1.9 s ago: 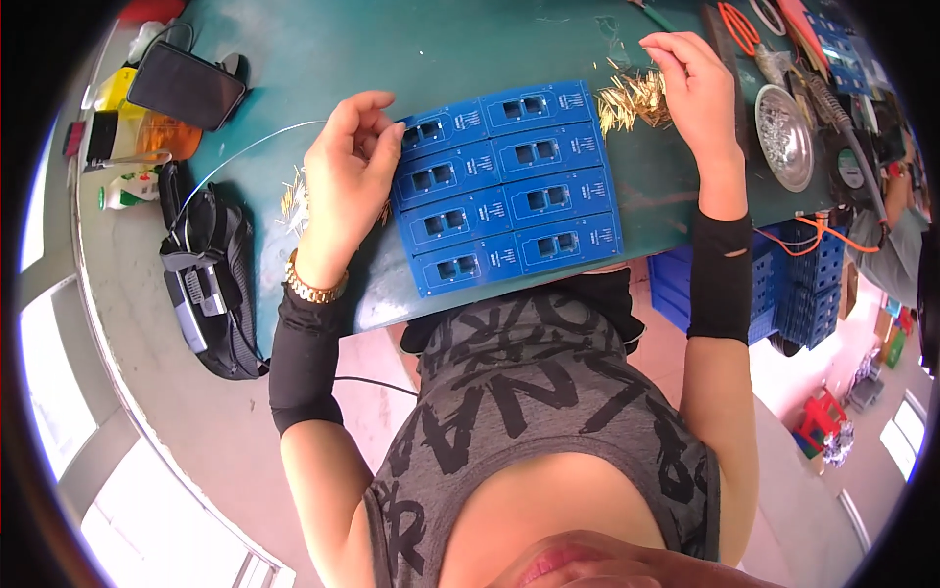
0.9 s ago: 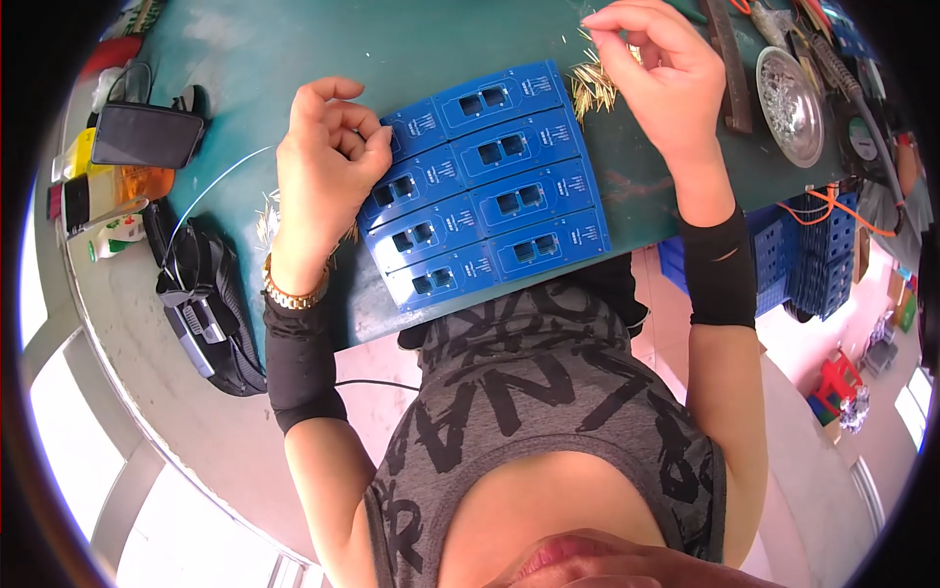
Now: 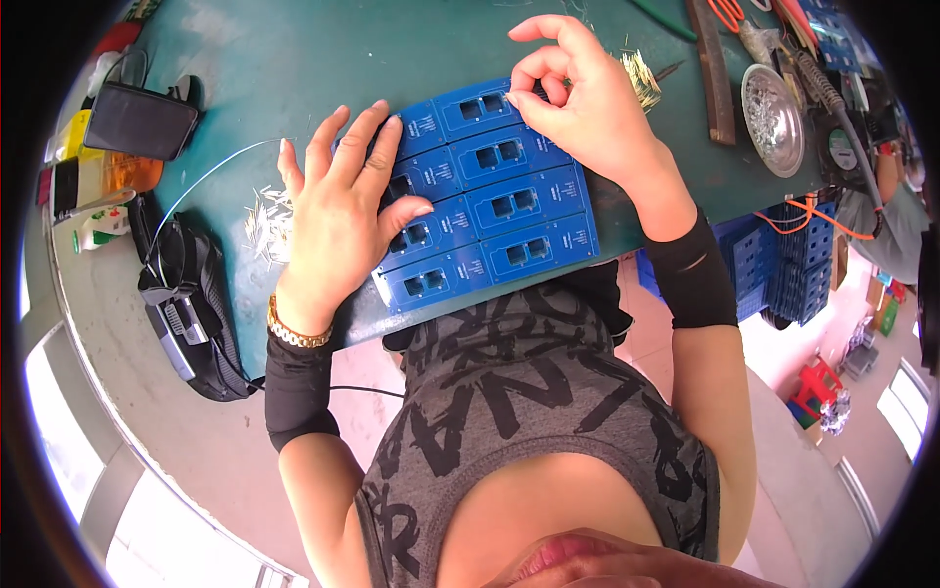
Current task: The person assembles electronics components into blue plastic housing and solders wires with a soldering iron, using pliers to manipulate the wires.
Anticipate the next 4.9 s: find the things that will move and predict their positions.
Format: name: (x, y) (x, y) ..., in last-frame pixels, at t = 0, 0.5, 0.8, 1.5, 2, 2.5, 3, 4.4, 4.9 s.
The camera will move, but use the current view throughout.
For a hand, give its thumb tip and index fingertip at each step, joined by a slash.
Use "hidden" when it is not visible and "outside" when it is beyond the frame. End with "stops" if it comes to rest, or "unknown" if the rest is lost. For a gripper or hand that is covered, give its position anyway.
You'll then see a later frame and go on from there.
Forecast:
left hand: (422, 202)/(398, 124) (319, 190)/(306, 188) (323, 192)/(314, 191) (289, 168)/(289, 154) (314, 172)/(305, 167) (328, 192)/(317, 195) (285, 167)/(281, 159) (340, 155)/(349, 138) (360, 150)/(344, 117)
right hand: (515, 95)/(509, 41) (517, 96)/outside (515, 89)/outside (535, 107)/(507, 95) (628, 39)/(627, 35) (581, 61)/(565, 55) (528, 91)/(522, 83) (630, 45)/(631, 44) (646, 31)/(636, 12)

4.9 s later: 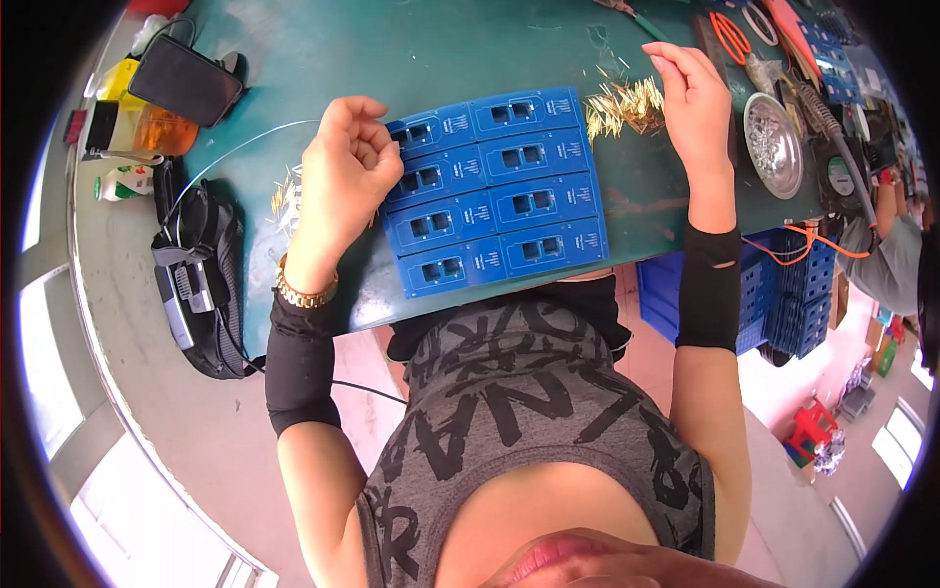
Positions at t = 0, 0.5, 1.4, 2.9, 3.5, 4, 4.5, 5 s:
small gold metal strip: (645, 50) (587, 69) (493, 115) hidden hidden hidden hidden hidden
left hand: (390, 145)/(380, 113) (392, 147)/(373, 118) (422, 201)/(410, 142) (339, 158)/(328, 157) (342, 175)/(337, 170) (316, 171)/(324, 150) (410, 138)/(423, 126) (417, 131)/(428, 110)
right hand: (657, 60)/(649, 42) (591, 69)/(590, 60) (503, 116)/(503, 111) (507, 121)/(506, 117) (559, 101)/(539, 85) (605, 75)/(607, 70) (592, 59)/(588, 53) (514, 101)/(504, 97)

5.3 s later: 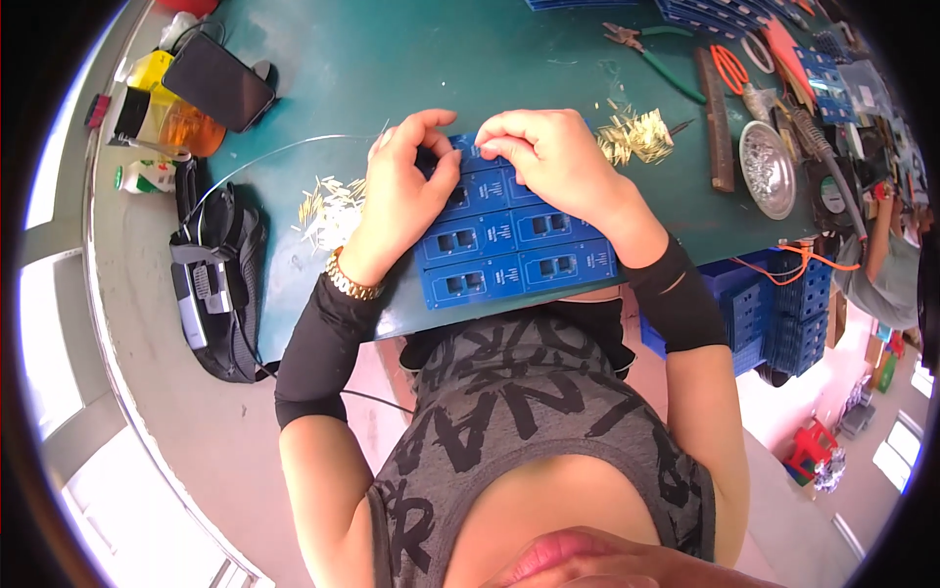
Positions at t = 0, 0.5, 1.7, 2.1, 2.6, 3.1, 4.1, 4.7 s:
small gold metal strip: hidden hidden hidden hidden hidden hidden (637, 130) (642, 160)
left hand: (446, 155)/(447, 119) (444, 156)/(406, 89) (464, 184)/(458, 148) (428, 181)/(410, 136) (376, 206)/(374, 197) (355, 179)/(357, 166) (366, 175)/(369, 165) (378, 179)/(381, 170)
right hand: (487, 147)/(480, 139) (528, 127)/(525, 122) (552, 140)/(550, 134) (538, 141)/(539, 140) (553, 169)/(545, 154) (621, 133)/(623, 131) (643, 128)/(639, 132) (648, 155)/(649, 158)

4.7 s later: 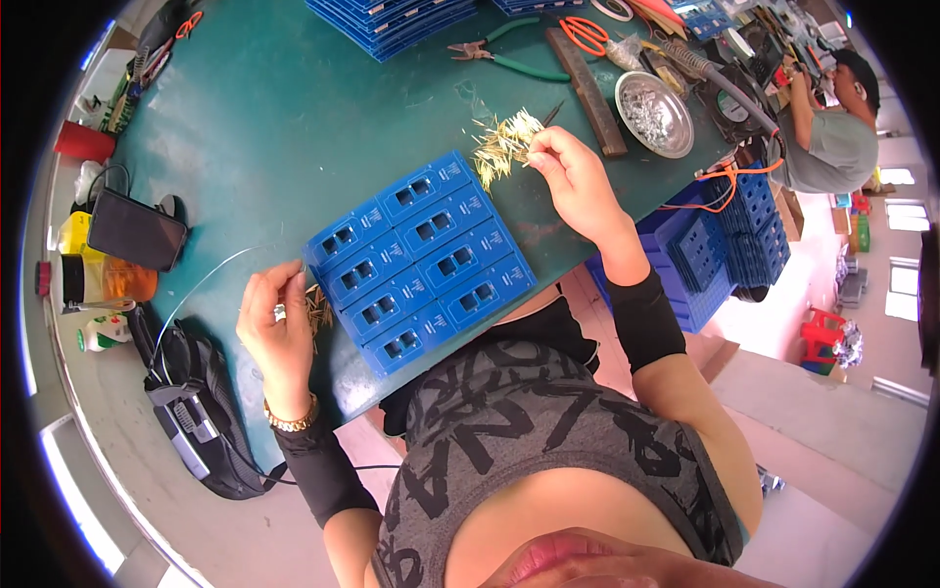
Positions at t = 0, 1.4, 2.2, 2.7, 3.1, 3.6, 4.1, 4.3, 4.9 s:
small gold metal strip: (526, 162) (452, 203) (463, 207) (447, 205) (452, 214) hidden hidden hidden hidden
left hand: (295, 277)/(294, 269) (304, 282)/(299, 271) (313, 283)/(308, 274) (312, 285)/(308, 275) (301, 276)/(296, 269) (303, 270)/(299, 264) (342, 269)/(338, 262) (343, 266)/(340, 259) (341, 279)/(346, 267)
right hand: (530, 155)/(532, 157) (455, 197)/(469, 192) (462, 200)/(476, 195) (450, 203)/(464, 197) (461, 216)/(460, 209) (487, 217)/(454, 206) (481, 220)/(450, 210) (482, 217)/(451, 206) (477, 224)/(450, 217)

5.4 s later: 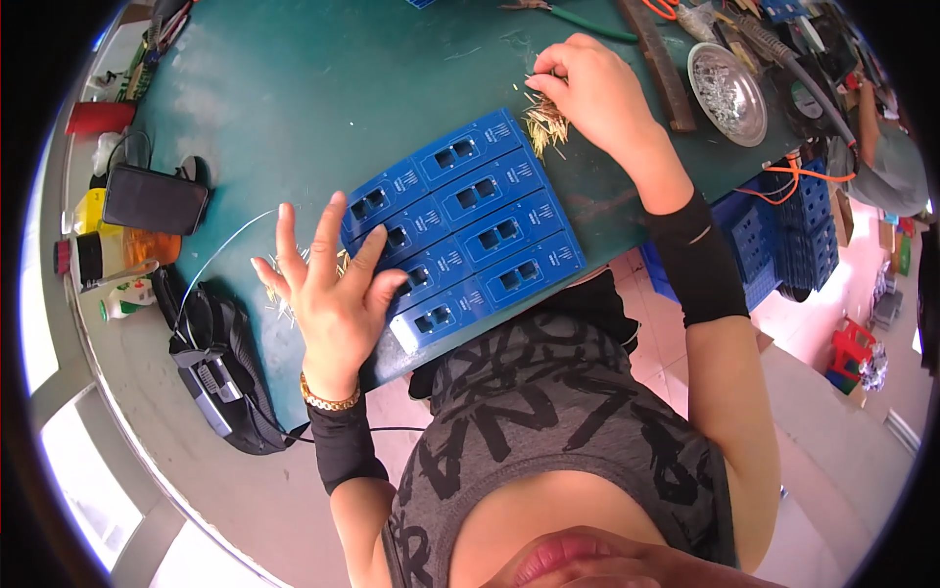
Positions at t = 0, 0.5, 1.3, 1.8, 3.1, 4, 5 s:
small gold metal strip: hidden hidden (516, 149) (489, 182) (449, 195) (411, 226) (386, 193)
left hand: (410, 271)/(374, 237) (359, 264)/(327, 226) (283, 260)/(272, 255) (269, 260)/(264, 260) (256, 260)/(256, 253) (261, 262)/(261, 252) (382, 249)/(379, 244)
right hand: (540, 80)/(541, 73) (545, 75)/(545, 71) (531, 150)/(521, 142) (497, 181)/(511, 165) (466, 186)/(415, 153) (425, 217)/(402, 193) (397, 179)/(367, 140)

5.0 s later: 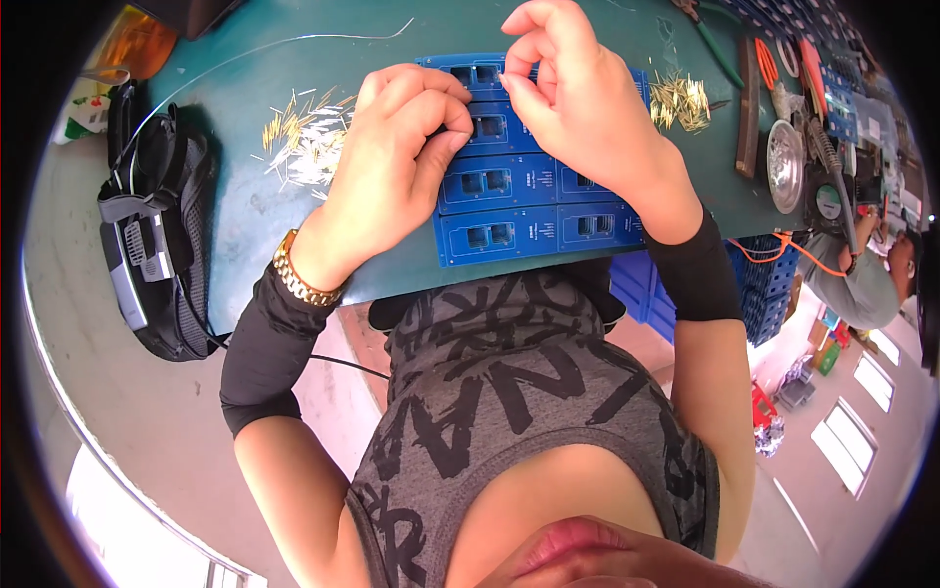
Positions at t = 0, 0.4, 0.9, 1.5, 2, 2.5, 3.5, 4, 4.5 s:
left hand: (450, 134)/(459, 126) (446, 137)/(455, 129) (449, 138)/(455, 128) (445, 149)/(463, 140) (409, 150)/(455, 122) (304, 107)/(297, 102) (316, 91)/(313, 78) (462, 114)/(459, 102) (459, 114)/(462, 109)
right hand: (519, 71)/(523, 14) (516, 73)/(514, 16) (485, 74)/(475, 13) (629, 70)/(626, 47) (648, 72)/(651, 73) (678, 98)/(675, 83) (584, 131)/(591, 130) (596, 142)/(592, 136) (616, 141)/(601, 123)

